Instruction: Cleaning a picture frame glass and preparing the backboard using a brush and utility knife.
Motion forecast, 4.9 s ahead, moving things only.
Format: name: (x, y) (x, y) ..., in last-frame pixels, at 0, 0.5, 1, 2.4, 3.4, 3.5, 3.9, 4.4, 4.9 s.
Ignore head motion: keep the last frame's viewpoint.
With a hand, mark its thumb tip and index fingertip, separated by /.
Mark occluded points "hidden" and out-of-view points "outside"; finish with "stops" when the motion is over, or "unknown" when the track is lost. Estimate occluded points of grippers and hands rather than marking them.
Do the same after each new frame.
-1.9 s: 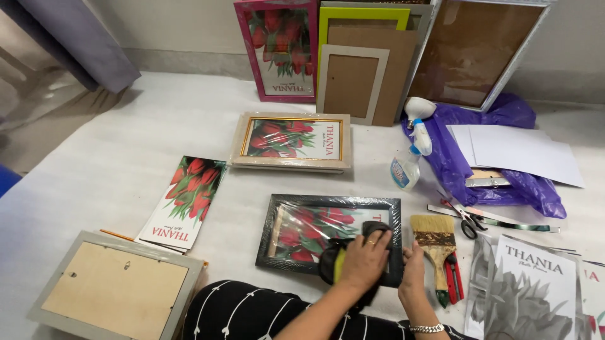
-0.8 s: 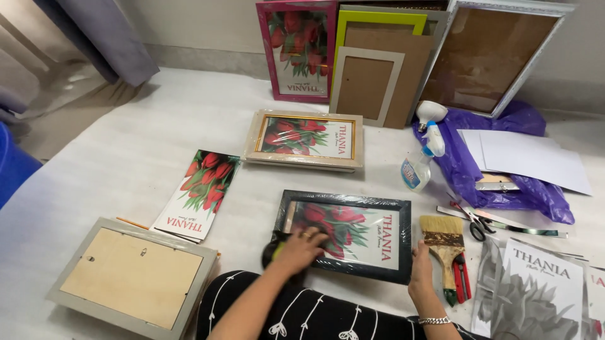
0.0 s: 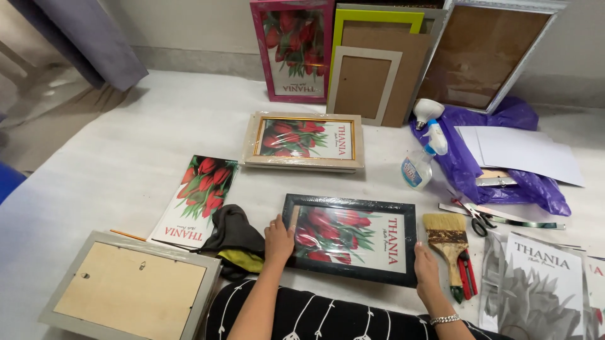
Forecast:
black picture frame with wooden backboard: (348, 238) (358, 232) (368, 226) (360, 241) stops
wide wooden paintbrush: (449, 246) (449, 246) (449, 246) (449, 246) (454, 237) (459, 238) (456, 250) (430, 259) (433, 245)
left hand: (291, 229)/(279, 216) (287, 219)/(286, 214) (272, 207)/(296, 197) (293, 236)/(290, 221) (295, 245)/(285, 233) (297, 244)/(285, 231) (296, 233)/(279, 225) (300, 238)/(281, 226) (301, 239)/(279, 227)
right hand: (419, 245)/(417, 247) (435, 238)/(430, 232) (445, 240)/(442, 232) (426, 261)/(429, 246) (451, 261)/(463, 260) (459, 251)/(477, 248) (445, 243)/(456, 246) (420, 249)/(433, 255) (431, 244)/(432, 245)

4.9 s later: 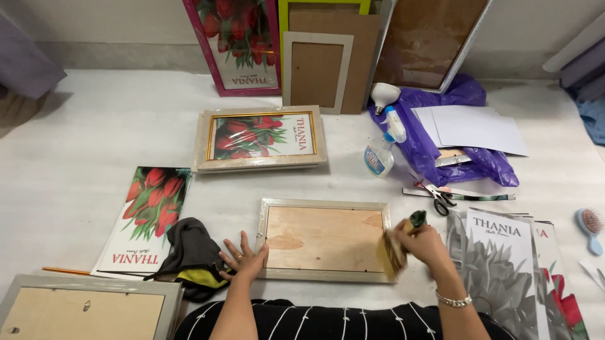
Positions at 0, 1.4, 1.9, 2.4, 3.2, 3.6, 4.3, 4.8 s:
wide wooden paintbrush: (397, 246) (392, 229) (293, 287) (350, 283) (255, 247) (252, 257) (244, 195) (316, 223)
left hand: (266, 244)/(241, 234) (264, 247)/(239, 235) (257, 239)/(241, 234) (255, 238)/(242, 235) (250, 235)/(243, 233) (253, 235)/(243, 234) stops
right hand: (396, 235)/(397, 236) (403, 231)/(394, 218) (311, 278)/(315, 273) (360, 273)/(366, 264) (280, 220)/(286, 221) (274, 232)/(280, 231) (269, 196)/(271, 192) (335, 222)/(334, 212)

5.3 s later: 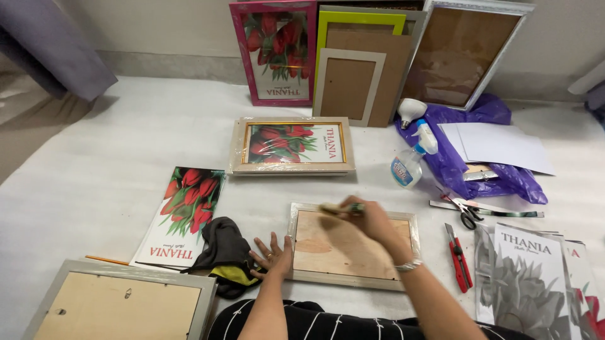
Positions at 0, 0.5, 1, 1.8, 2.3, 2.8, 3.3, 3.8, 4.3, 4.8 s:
wide wooden paintbrush: (340, 211) (374, 220) (320, 210) (409, 220) (294, 204) (424, 230) (298, 229) (437, 261) (295, 257) (379, 262)
left hand: (288, 236)/(271, 236) (289, 238)/(271, 235) (289, 237)/(271, 235) (287, 235)/(270, 233) (282, 235)/(270, 234) (284, 235)/(270, 233) (278, 233)/(270, 232) (278, 236)/(268, 234) (264, 228)/(265, 234) (266, 240)/(265, 241)
right hand: (341, 217)/(342, 209) (379, 227)/(377, 218) (321, 219)/(322, 209) (404, 222)/(411, 212) (295, 196)/(299, 192) (427, 218)/(434, 227) (296, 225)/(301, 221) (432, 249)/(431, 266) (295, 252)/(298, 247) (373, 267)/(382, 264)

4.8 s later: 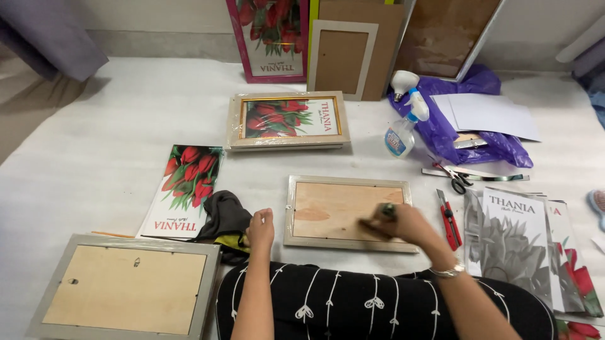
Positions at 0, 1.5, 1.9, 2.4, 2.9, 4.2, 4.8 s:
wide wooden paintbrush: (379, 224) (417, 233) (422, 214) (423, 215) (442, 195) (437, 196) (437, 196)
red utility knife: (448, 222) (448, 222) (448, 222) (448, 222) (448, 222) (479, 214) (472, 207)
left hand: (270, 210)/(268, 212) (265, 212)/(264, 214) (264, 211)/(265, 214) (264, 211)/(264, 213) (268, 215)/(269, 217) (288, 225)/(279, 224) (289, 224)/(280, 224)
right hand: (373, 228)/(381, 226) (406, 234)/(414, 225) (425, 227)/(423, 217) (413, 205)/(422, 209) (439, 213)/(427, 206) (456, 218)/(460, 214) (423, 201)/(419, 211)

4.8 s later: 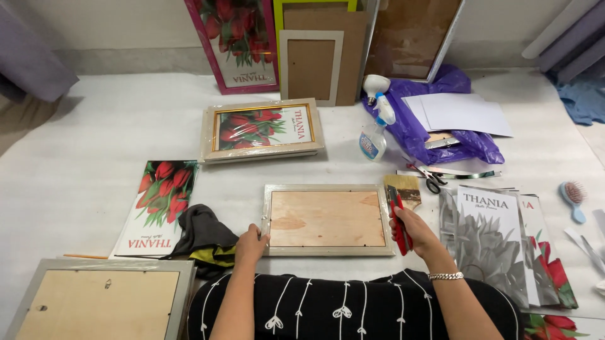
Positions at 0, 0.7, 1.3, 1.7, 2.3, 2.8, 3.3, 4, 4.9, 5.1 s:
red utility knife: (399, 222) (396, 229) (383, 231) (379, 231) (378, 223) (368, 240) (359, 233) (372, 238) (377, 234) (381, 231)
right hand: (395, 206)/(392, 215) (382, 225)/(387, 229) (384, 233)/(383, 233) (377, 235)/(379, 233) (378, 237)/(373, 231) (379, 242)/(373, 244) (384, 238)/(385, 231) (378, 229)/(387, 226) stops

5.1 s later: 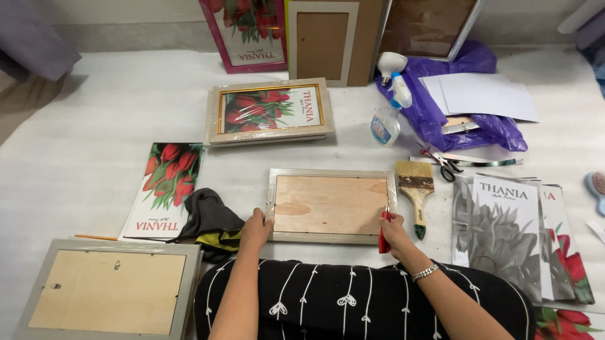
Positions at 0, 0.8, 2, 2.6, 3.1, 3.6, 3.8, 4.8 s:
red utility knife: (385, 231) (406, 222) (365, 180) (297, 184) (291, 191) (286, 212) (281, 208) (335, 205)
right hand: (382, 217)/(392, 215) (402, 210)/(396, 216) (367, 182)/(366, 180) (298, 189)/(296, 179) (291, 197)/(286, 186) (292, 224)/(286, 206) (287, 217)/(284, 206) (325, 198)/(334, 196)

